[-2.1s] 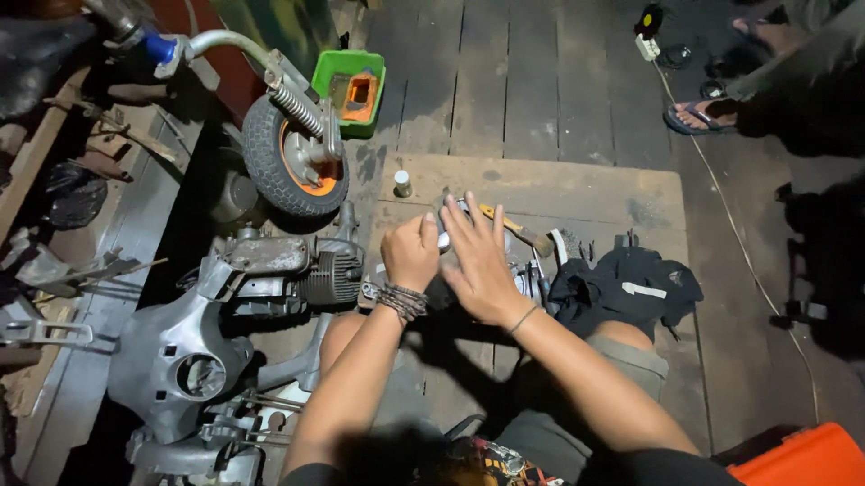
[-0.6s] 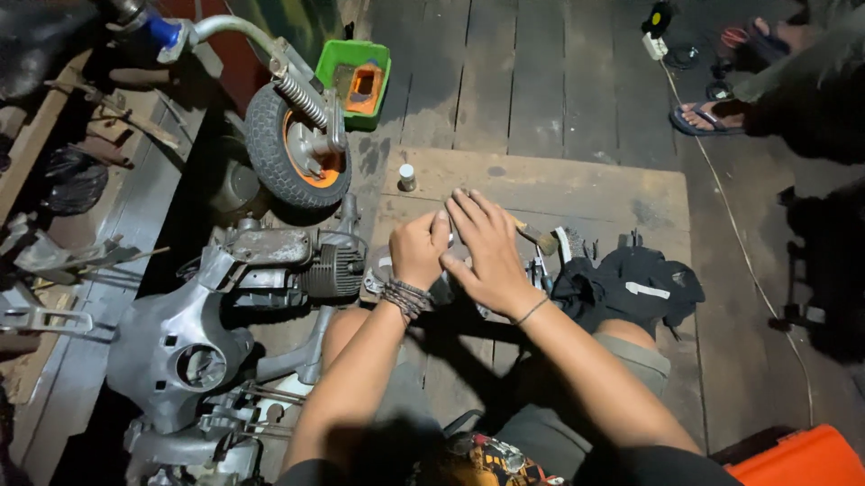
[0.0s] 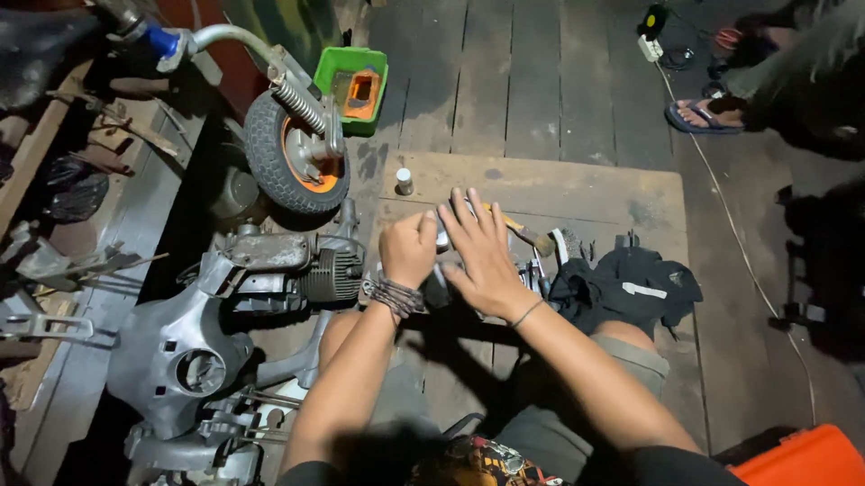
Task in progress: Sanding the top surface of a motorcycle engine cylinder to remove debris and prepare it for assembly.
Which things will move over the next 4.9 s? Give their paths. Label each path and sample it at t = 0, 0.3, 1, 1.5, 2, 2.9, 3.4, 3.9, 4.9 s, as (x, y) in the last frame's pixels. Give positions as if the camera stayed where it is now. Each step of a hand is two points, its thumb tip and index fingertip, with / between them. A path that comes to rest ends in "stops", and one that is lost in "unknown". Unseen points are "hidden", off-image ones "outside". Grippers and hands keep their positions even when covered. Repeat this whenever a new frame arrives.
right hand: (438, 270)/(438, 208) (443, 263)/(440, 210) (439, 256)/(439, 204) (441, 271)/(438, 216) (444, 252)/(440, 202) (443, 256)/(441, 204) (447, 256)/(440, 206) (443, 252)/(440, 203) (440, 262)/(442, 208)

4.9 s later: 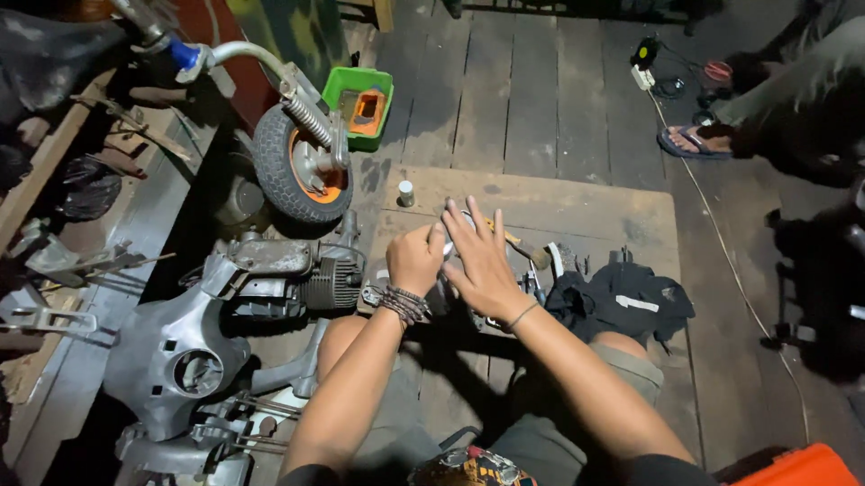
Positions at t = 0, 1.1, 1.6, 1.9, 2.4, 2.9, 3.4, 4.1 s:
grey sandpaper piece: (449, 207) (487, 214) (473, 223) (475, 218) (468, 212) stops
left hand: (439, 227)/(434, 253) (475, 230)/(473, 247) (449, 222)/(450, 242) (455, 227)/(455, 246) (448, 222)/(447, 244) (455, 229)/(449, 250) (445, 226)/(443, 251) (449, 224)/(444, 248)
right hand: (438, 266)/(442, 215) (466, 269)/(479, 217) (452, 287)/(463, 232) (454, 286)/(464, 227) (449, 282)/(458, 225) (449, 281)/(459, 219) (449, 287)/(458, 227) (459, 267)/(461, 224)

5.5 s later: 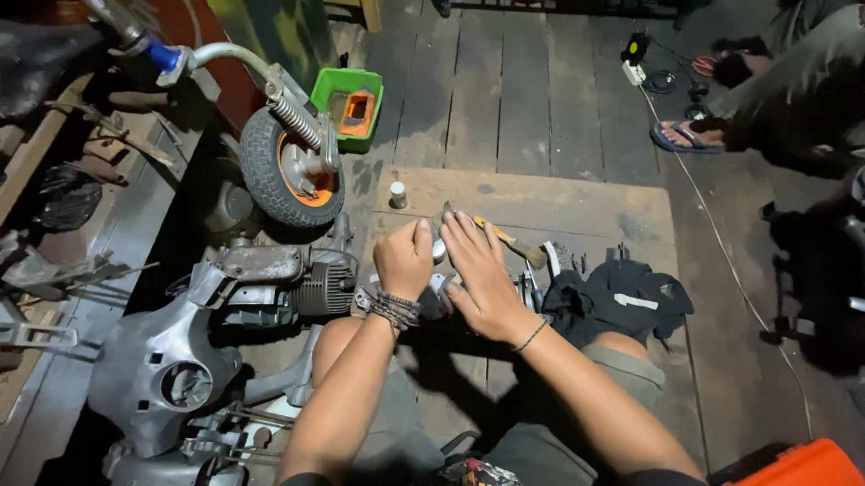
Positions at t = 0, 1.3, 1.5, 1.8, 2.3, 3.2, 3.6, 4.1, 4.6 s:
grey sandpaper piece: (447, 211) (454, 207) (451, 208) (449, 205) (446, 214) (467, 229) (477, 232) (477, 227) (487, 218)
left hand: (420, 222)/(421, 251) (434, 227)/(432, 251) (444, 232)/(440, 252) (436, 229)/(434, 255) (422, 223)/(421, 251) (443, 229)/(436, 256) (456, 239)/(445, 262) (458, 241)/(449, 260) (469, 247)/(455, 261)
right hand: (442, 288)/(439, 228) (445, 277)/(444, 222) (448, 265)/(446, 217) (440, 272)/(441, 219) (433, 298)/(439, 228) (470, 239)/(456, 226) (472, 250)/(485, 212) (476, 234)/(480, 211) (488, 224)/(494, 203)

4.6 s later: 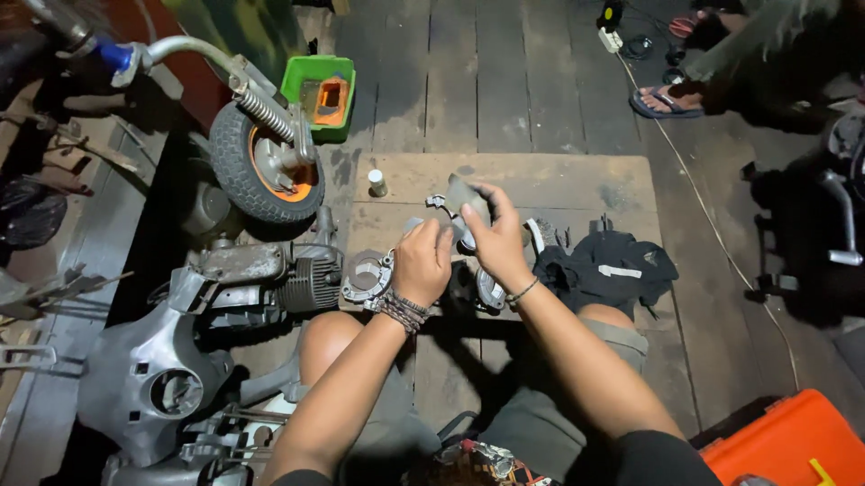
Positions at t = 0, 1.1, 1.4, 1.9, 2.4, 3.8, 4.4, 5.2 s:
right hand: (467, 205)/(472, 183) (459, 212)/(466, 190) (458, 210)/(466, 187) (456, 212)/(466, 189) (456, 217)/(459, 191) stops

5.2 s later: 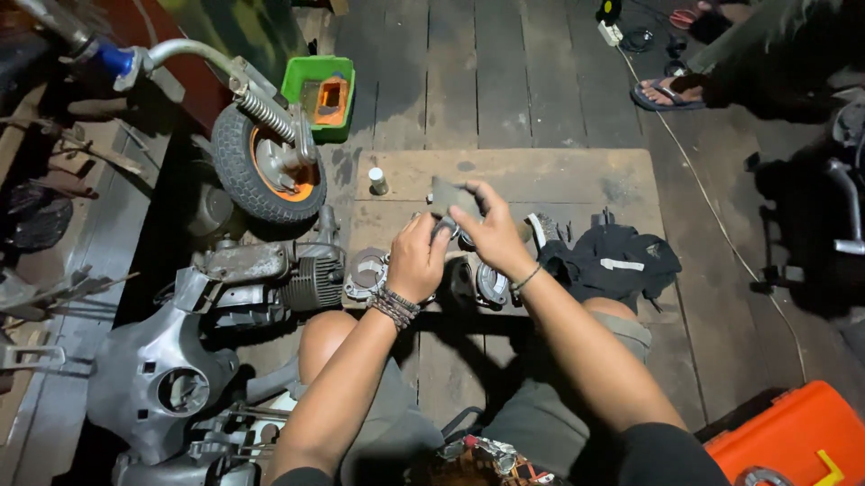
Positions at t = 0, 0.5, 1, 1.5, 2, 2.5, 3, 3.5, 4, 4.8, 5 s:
left hand: (446, 227)/(439, 235) (445, 228)/(437, 236) (438, 225)/(435, 232) (438, 223)/(436, 229) (440, 227)/(436, 230) (441, 225)/(431, 234) (436, 223)/(435, 228) (440, 225)/(430, 234) (440, 224)/(431, 230) (440, 216)/(444, 214) (447, 225)/(449, 224)

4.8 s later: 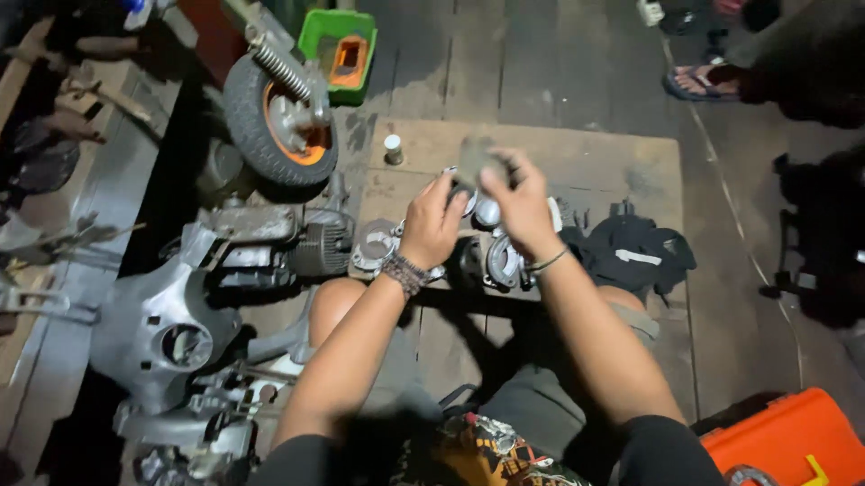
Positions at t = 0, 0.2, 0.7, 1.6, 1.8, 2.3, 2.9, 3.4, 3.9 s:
grey sandpaper piece: (478, 163) (475, 170) (477, 166) (466, 177) (472, 168) (507, 150) (466, 169) (477, 185) (476, 185)
left hand: (463, 191)/(466, 189) (468, 201)/(470, 200) (462, 203)/(456, 208) (459, 196)/(456, 201) (460, 201)/(455, 202) (447, 187)/(446, 197) (464, 205)/(463, 185) (470, 222)/(457, 214) (448, 192)/(442, 220)
right hand: (482, 172)/(488, 151) (473, 176)/(483, 152) (476, 174)/(482, 152) (461, 189)/(470, 163) (467, 176)/(473, 154) (507, 156)/(511, 149) (466, 186)/(466, 171) (473, 202)/(480, 188) (469, 202)/(481, 154)

